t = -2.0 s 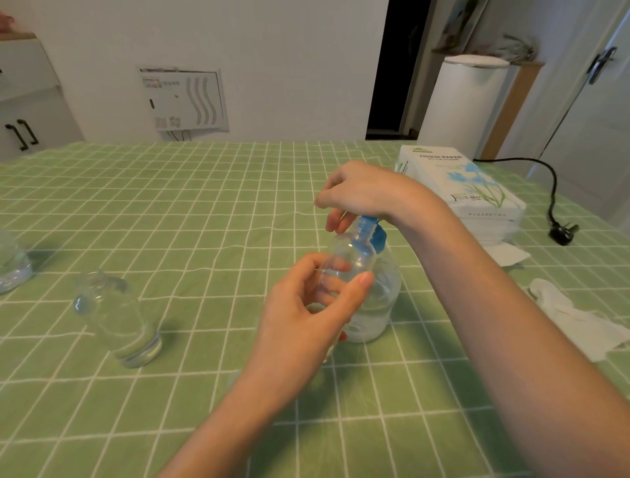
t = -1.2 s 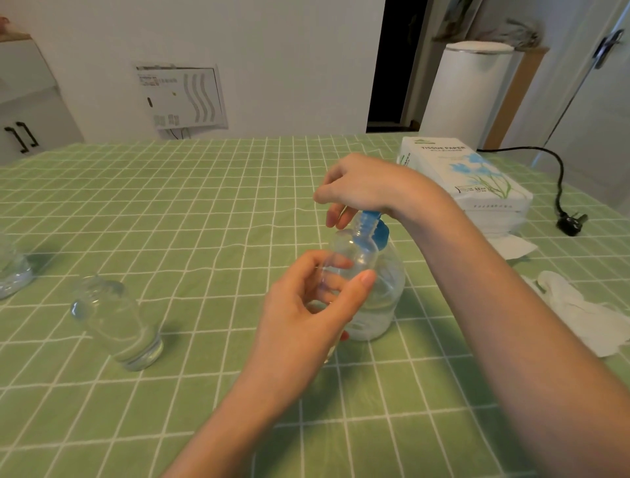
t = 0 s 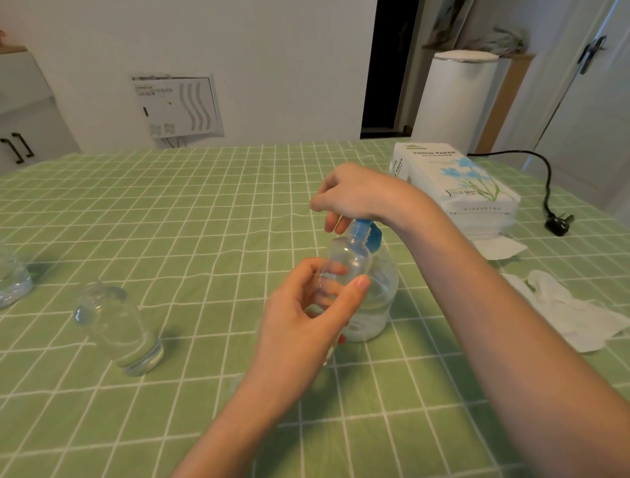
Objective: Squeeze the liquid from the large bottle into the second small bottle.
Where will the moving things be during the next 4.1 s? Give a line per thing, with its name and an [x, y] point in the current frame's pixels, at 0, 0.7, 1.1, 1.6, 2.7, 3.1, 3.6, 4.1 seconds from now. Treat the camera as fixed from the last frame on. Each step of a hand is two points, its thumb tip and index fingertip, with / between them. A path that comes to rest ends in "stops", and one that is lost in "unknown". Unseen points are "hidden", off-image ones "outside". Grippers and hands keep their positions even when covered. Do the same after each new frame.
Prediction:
right hand: [306, 203]/[315, 207] [306, 207]/[316, 212] [308, 207]/[317, 212] [308, 199]/[317, 205] [310, 214]/[318, 220] [310, 199]/[319, 206] [308, 204]/[317, 211] [313, 209]/[317, 221]

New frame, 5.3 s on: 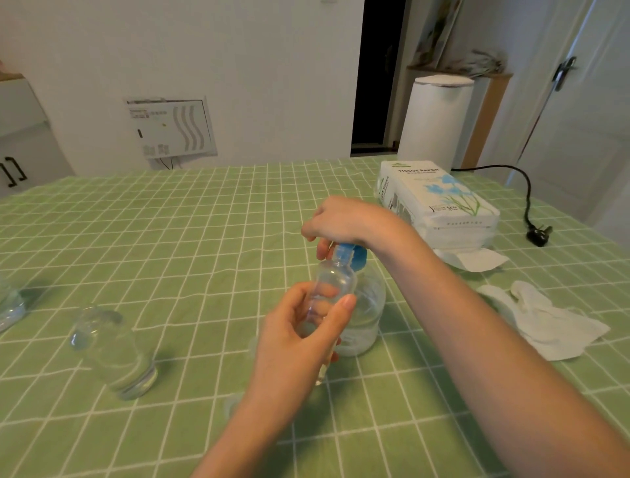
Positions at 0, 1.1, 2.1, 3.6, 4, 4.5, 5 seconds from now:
right hand: [302, 232]/[310, 240] [302, 217]/[309, 223] [301, 224]/[310, 230] [302, 228]/[310, 234] [301, 214]/[308, 216] [303, 232]/[308, 240] [302, 225]/[311, 230]

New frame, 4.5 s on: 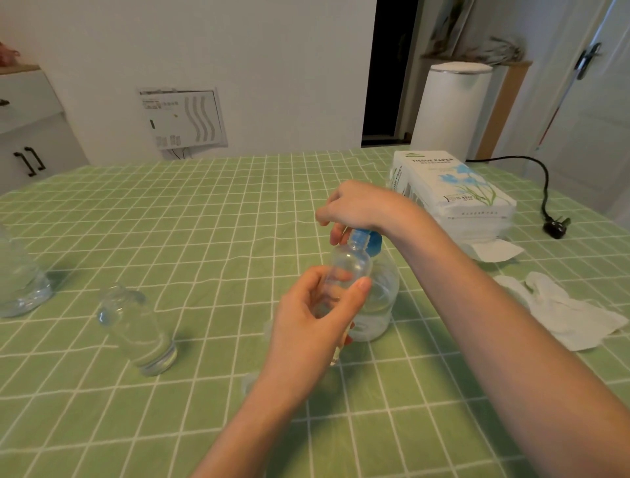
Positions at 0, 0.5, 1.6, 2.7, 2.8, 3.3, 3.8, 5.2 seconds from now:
right hand: [317, 219]/[321, 228] [317, 211]/[325, 218] [314, 213]/[322, 219] [316, 205]/[322, 212] [315, 209]/[323, 216] [314, 217]/[325, 222] [318, 214]/[326, 221] [317, 208]/[325, 219]

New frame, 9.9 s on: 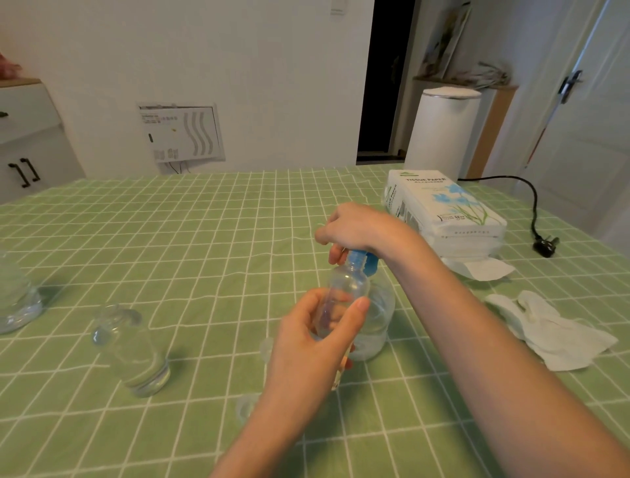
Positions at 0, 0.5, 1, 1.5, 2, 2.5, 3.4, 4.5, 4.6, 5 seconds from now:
left hand: [372, 307]/[364, 306] [372, 302]/[369, 301] [370, 300]/[368, 298] [371, 304]/[364, 304] [370, 299]/[366, 300] [371, 298]/[366, 295] [371, 300]/[365, 295] [372, 304]/[364, 302] [372, 304]/[365, 301] [371, 296]/[368, 292]
right hand: [313, 237]/[323, 242] [314, 232]/[323, 237] [314, 229]/[324, 235] [314, 238]/[321, 247] [314, 231]/[319, 243] [313, 221]/[324, 229] [314, 228]/[322, 235] [316, 234]/[321, 245] [317, 228]/[319, 241] [332, 202]/[328, 213]

